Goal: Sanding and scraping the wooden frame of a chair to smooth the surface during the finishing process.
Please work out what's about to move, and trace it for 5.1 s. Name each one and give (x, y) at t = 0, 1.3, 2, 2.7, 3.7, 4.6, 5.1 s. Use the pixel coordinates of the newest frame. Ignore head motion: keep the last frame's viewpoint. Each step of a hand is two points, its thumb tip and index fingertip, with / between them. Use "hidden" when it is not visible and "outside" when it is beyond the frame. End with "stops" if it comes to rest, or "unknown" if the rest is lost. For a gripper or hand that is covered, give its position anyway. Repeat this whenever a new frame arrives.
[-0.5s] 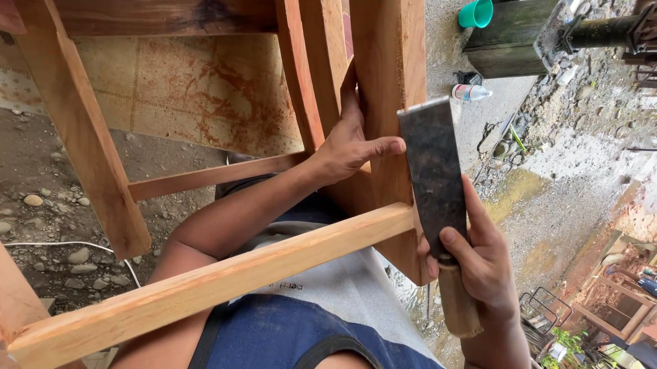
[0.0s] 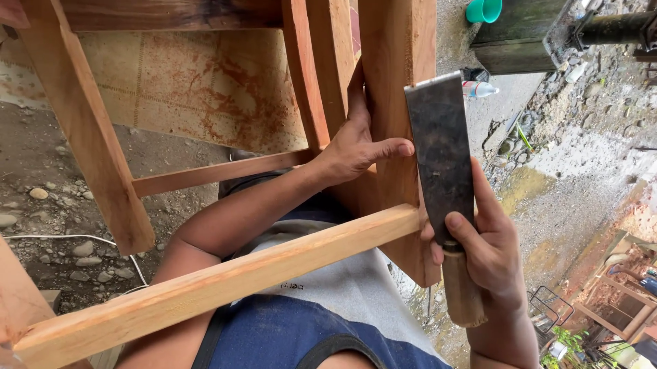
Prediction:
metal scraper blade with wooden handle: (450, 192) (445, 232) (440, 239) (440, 230) (484, 190) (424, 115) outside
left hand: (412, 144)/(369, 60) (412, 156)/(376, 75) (412, 167)/(369, 75) (412, 160)/(374, 75) (386, 120)/(405, 81) (442, 306)/(410, 249) (442, 268)/(402, 252)
right hand: (451, 216)/(478, 158) (446, 254)/(477, 197) (442, 261)/(473, 207) (441, 255)/(475, 201) (484, 190)/(490, 163) (419, 103)/(418, 100) outside

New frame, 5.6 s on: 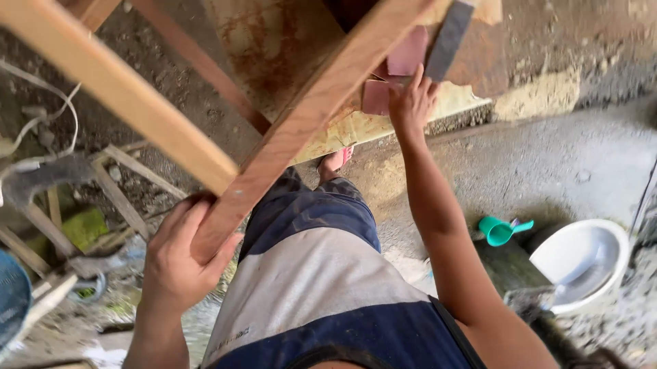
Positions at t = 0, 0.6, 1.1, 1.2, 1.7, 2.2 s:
reddish sandpaper piece: (379, 97) (412, 119) (288, 39) (244, 138) (260, 134) (278, 70)
left hand: (238, 236)/(211, 201) (193, 261)/(181, 190) (141, 114)/(159, 127) (135, 111)/(152, 129) (140, 107)/(156, 131) (139, 106)/(156, 130)
right hand: (400, 87)/(428, 64) (408, 114)/(417, 121) (291, 104)/(285, 80) (272, 165)/(248, 141) (279, 130)/(265, 120) (279, 97)/(265, 91)

